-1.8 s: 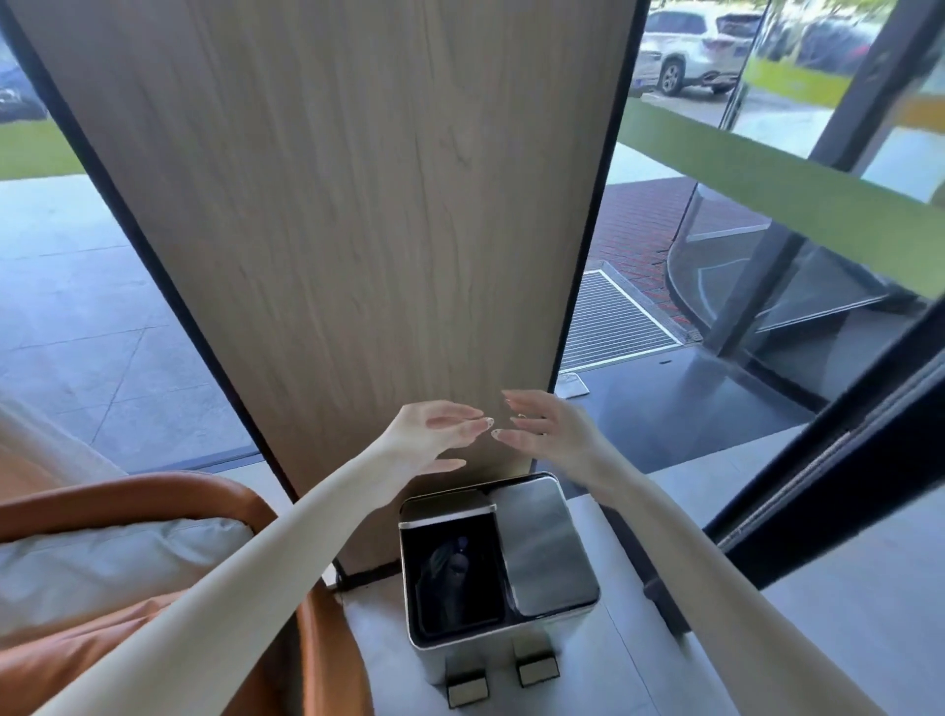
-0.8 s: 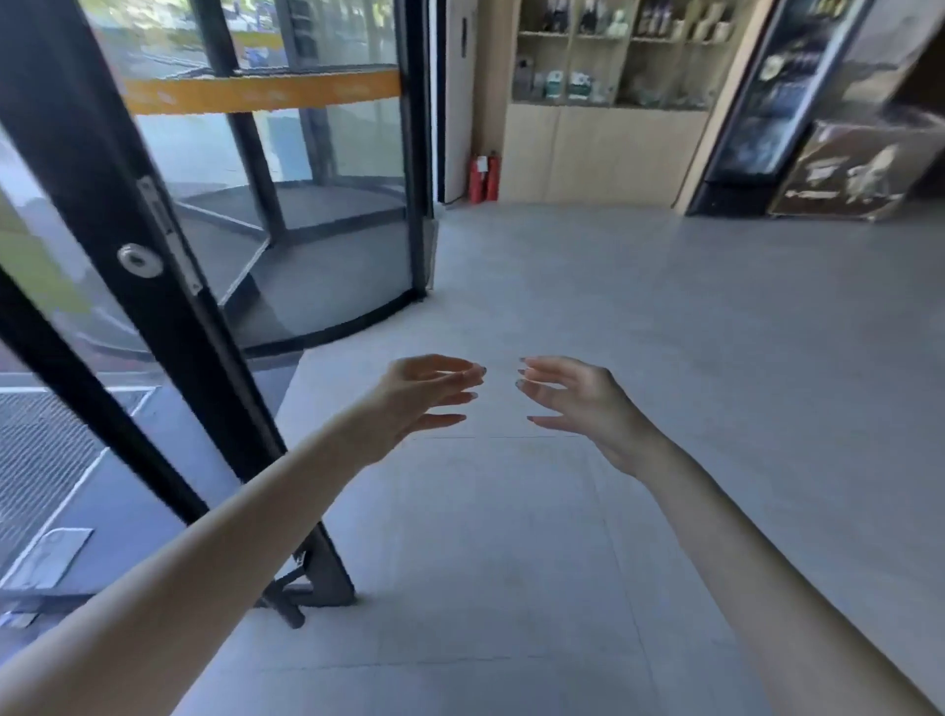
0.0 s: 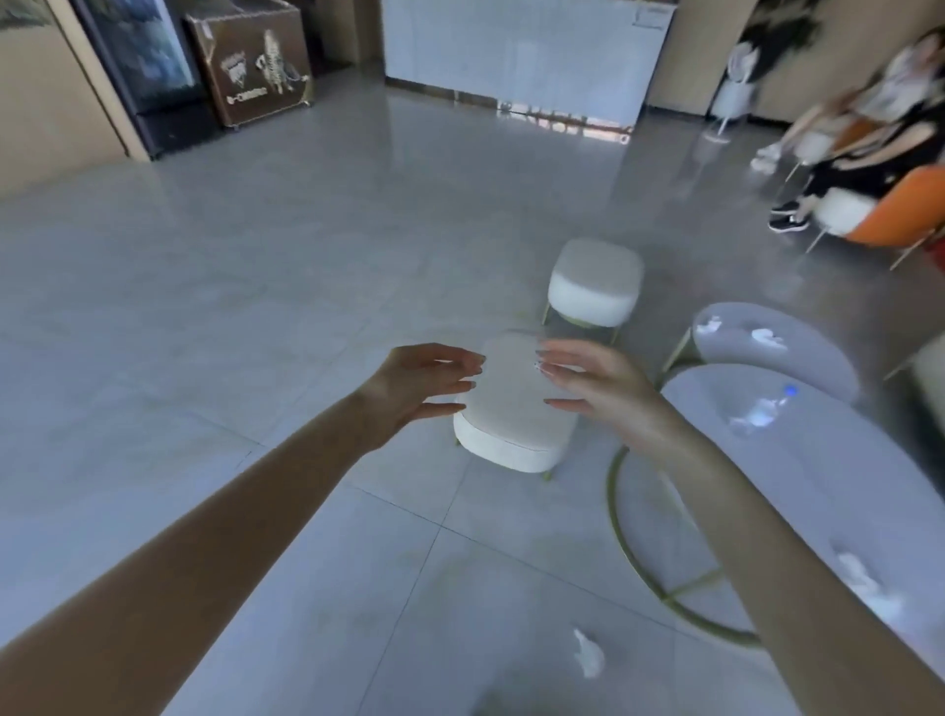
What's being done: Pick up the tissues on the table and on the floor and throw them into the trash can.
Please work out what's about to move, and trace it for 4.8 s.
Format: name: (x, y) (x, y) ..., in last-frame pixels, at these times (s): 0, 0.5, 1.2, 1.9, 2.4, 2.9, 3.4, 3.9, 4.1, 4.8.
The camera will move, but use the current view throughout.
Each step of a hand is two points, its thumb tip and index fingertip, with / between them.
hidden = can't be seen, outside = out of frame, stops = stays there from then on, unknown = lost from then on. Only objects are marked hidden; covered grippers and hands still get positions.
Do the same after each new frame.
crumpled white tissue: (589, 652) (589, 652) (589, 652) (589, 652) (589, 652) (589, 652) (585, 656) (643, 609) (672, 588) (748, 472)
left hand: (476, 366)/(485, 360) (648, 356)/(644, 355) (783, 333)/(781, 341) (682, 530)/(684, 532) (629, 606)/(630, 608) (613, 621)/(614, 622) (610, 620)/(611, 621) (648, 610)/(647, 619) (679, 590)/(679, 602) (750, 471)/(747, 478)
right hand: (547, 367)/(545, 346) (698, 364)/(695, 351) (817, 356)/(825, 345) (700, 543)/(708, 537) (634, 617)/(642, 613) (604, 634)/(613, 630) (593, 657)/(594, 651) (648, 618)/(652, 615) (677, 595)/(680, 590) (787, 503)/(786, 499)

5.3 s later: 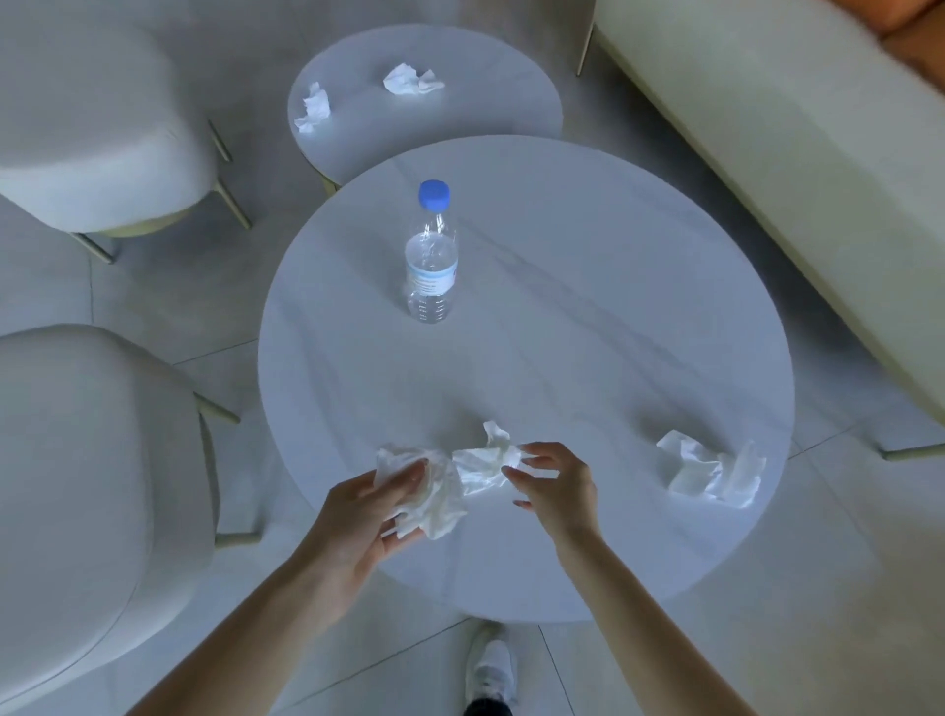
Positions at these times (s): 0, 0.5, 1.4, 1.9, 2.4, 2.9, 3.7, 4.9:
crumpled white tissue: (421, 492) (435, 401) (575, 238) (656, 308) (754, 332) outside outside outside
crumpled white tissue: (487, 459) (474, 485) (554, 362) hidden hidden hidden hidden hidden
crumpled white tissue: (712, 471) (712, 471) (712, 471) (703, 469) (710, 486) (908, 310) hidden hidden
left hand: (422, 470)/(434, 470) (433, 408)/(443, 406) (582, 283)/(583, 310) (634, 335)/(620, 357) (701, 348)/(686, 367) (918, 283)/(845, 323) outside outside
right hand: (507, 466)/(522, 451) (502, 465)/(504, 451) (563, 316)/(584, 306) (710, 450)/(736, 432) (735, 490)/(735, 469) (917, 298)/(937, 288) outside outside

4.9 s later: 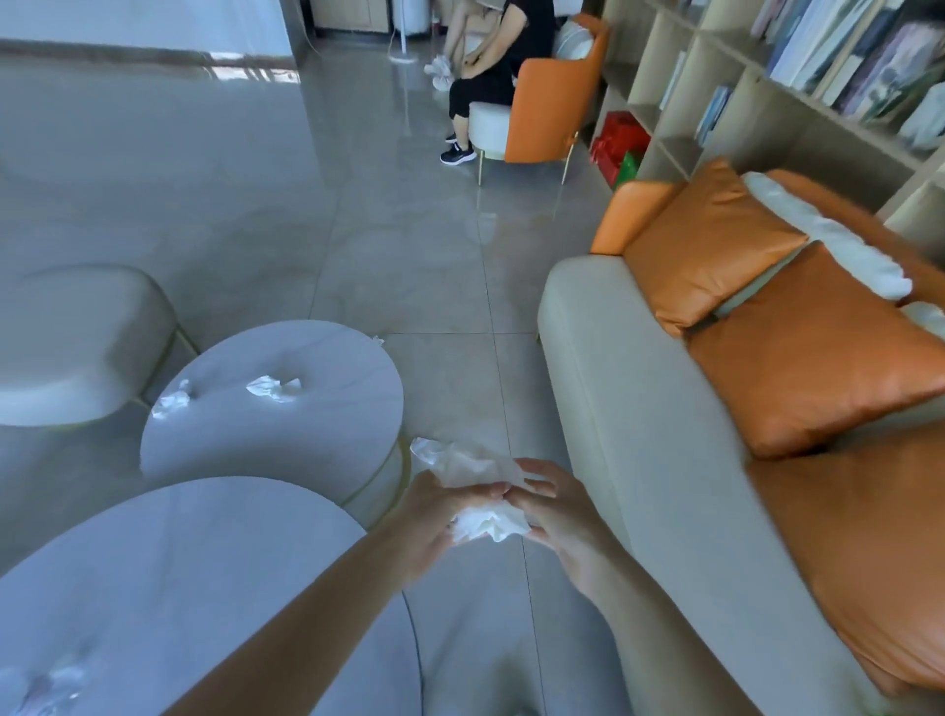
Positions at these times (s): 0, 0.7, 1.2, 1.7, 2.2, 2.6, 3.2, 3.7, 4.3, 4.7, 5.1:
crumpled white tissue: (472, 490) (376, 354) (300, 337) (240, 368) (221, 401) (220, 412) (191, 398) (158, 420) (171, 412) (178, 345) (219, 313)
crumpled white tissue: (273, 388) (273, 388) (273, 388) (273, 388) (272, 391) (257, 382) (178, 387) hidden hidden hidden hidden
crumpled white tissue: (173, 400) (173, 400) (173, 400) (173, 400) (173, 400) (173, 400) (173, 400) (166, 407) (181, 367) (172, 326) hidden
left hand: (505, 472)/(495, 459) (390, 352)/(384, 354) (305, 324)/(299, 333) (241, 354)/(244, 362) (220, 390)/(225, 396) (220, 400)/(226, 406) (178, 384)/(201, 391) (143, 407)/(161, 415) (156, 401)/(175, 410) (144, 332)/(195, 344) (222, 295)/(239, 316)
right hand: (496, 480)/(503, 457) (415, 338)/(411, 343) (338, 303)/(333, 303) (285, 336)/(286, 337) (266, 393)/(267, 381) (254, 379)/(249, 376) (192, 396)/(185, 386) (170, 407)/(156, 405) (191, 370)/(181, 368) (186, 334)/(175, 332) (222, 315)/(212, 303)

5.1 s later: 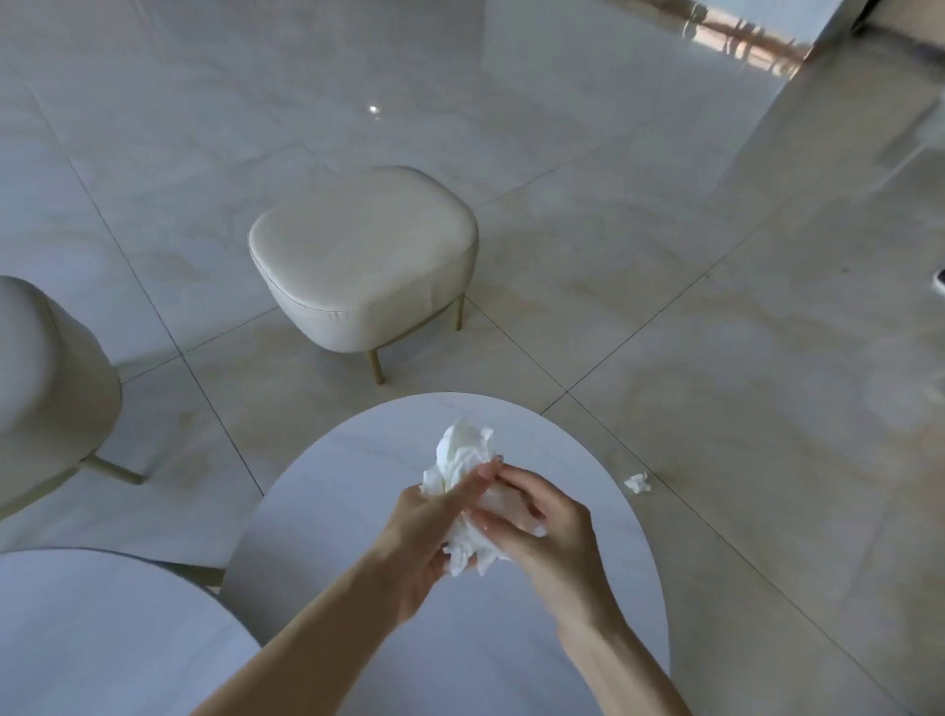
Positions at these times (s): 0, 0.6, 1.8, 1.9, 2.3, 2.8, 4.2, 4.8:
crumpled white tissue: (470, 497) (737, 672) outside (637, 708) (613, 691) (614, 684) outside (874, 284)
left hand: (505, 470)/(502, 502) (779, 667)/(744, 663) outside (659, 715)/(636, 699) (632, 687)/(615, 694) (636, 687)/(621, 680) outside (908, 262)/(869, 292)
right hand: (470, 519)/(476, 473) (813, 688)/(810, 629) outside/(684, 710) outside/(665, 701) (623, 708)/(626, 706) outside outside outside

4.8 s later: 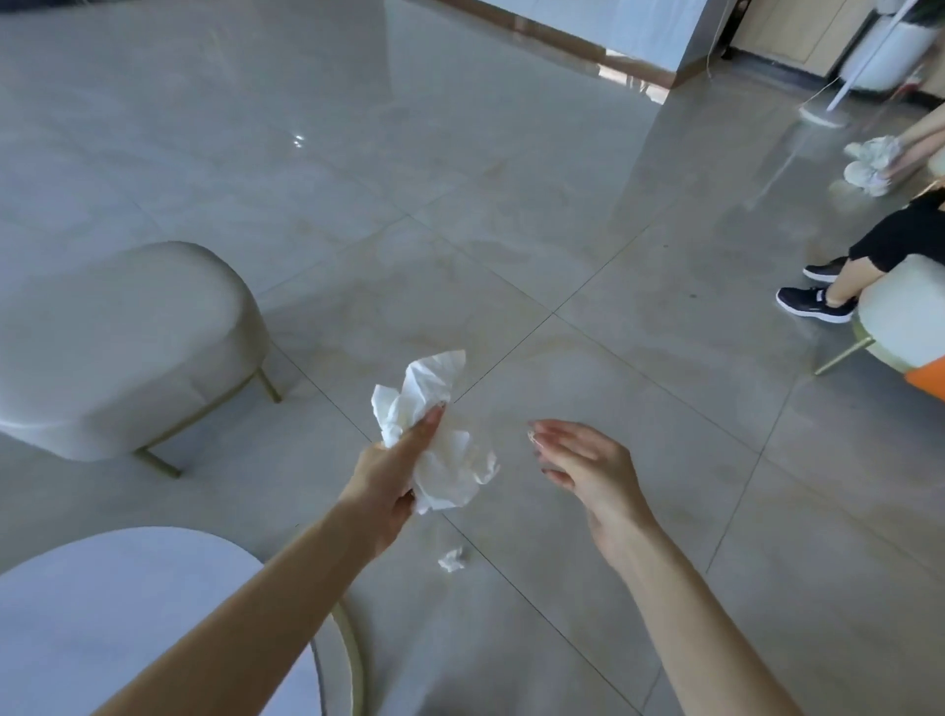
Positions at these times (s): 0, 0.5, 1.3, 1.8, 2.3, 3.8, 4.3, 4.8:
crumpled white tissue: (431, 433) (429, 488) (413, 542) (402, 502) (408, 497) outside hidden hidden
small white tissue scrap: (452, 559) (451, 563) (449, 569) (452, 557) (452, 557) (7, 70) hidden hidden
left hand: (445, 413)/(449, 432) (434, 471)/(439, 487) (415, 530)/(419, 542) (405, 488)/(410, 500) (412, 485)/(414, 499) outside/(93, 110) unknown
right hand: (531, 441)/(532, 430) (459, 488)/(458, 479) (449, 568)/(451, 562) (468, 503)/(468, 495) (457, 545)/(461, 534) (38, 119)/outside unknown

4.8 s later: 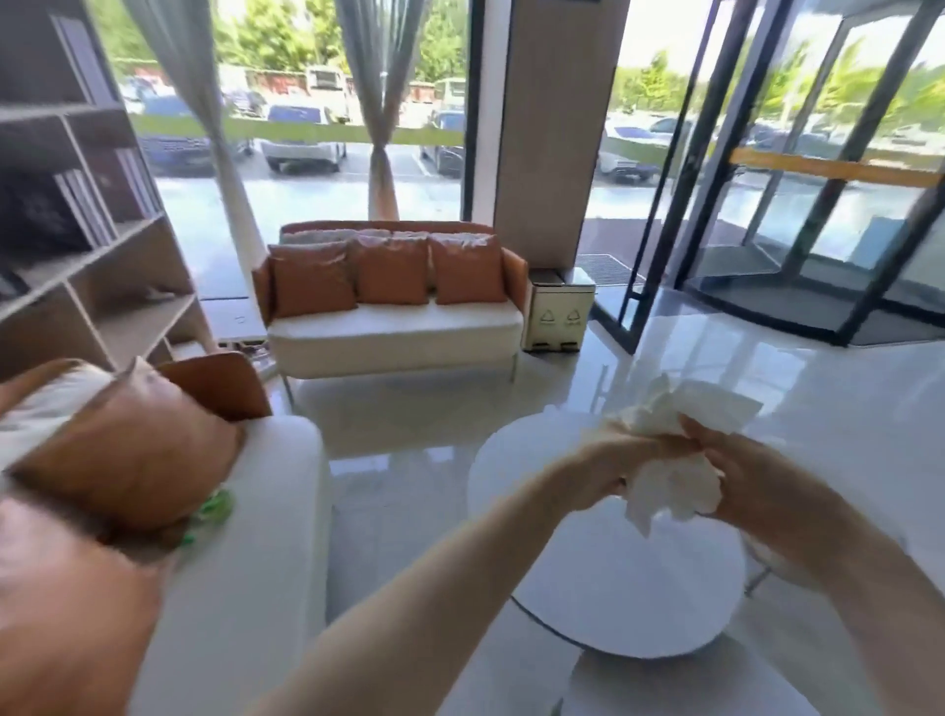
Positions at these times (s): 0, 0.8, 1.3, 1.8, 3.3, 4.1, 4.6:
crumpled white tissue: (676, 450) (418, 271) (413, 215) (431, 176) (570, 162) (569, 171) (561, 171)
left hand: (697, 450)/(676, 438) (422, 269)/(428, 279) (407, 203)/(414, 212) (427, 167)/(429, 178) (568, 152)/(569, 166) (567, 167)/(565, 177) (560, 169)/(559, 175)
right hand: (684, 419)/(654, 428) (415, 253)/(404, 269) (413, 195)/(406, 206) (433, 166)/(429, 172) (571, 156)/(571, 162) (570, 166)/(568, 168) (562, 167)/(559, 175)

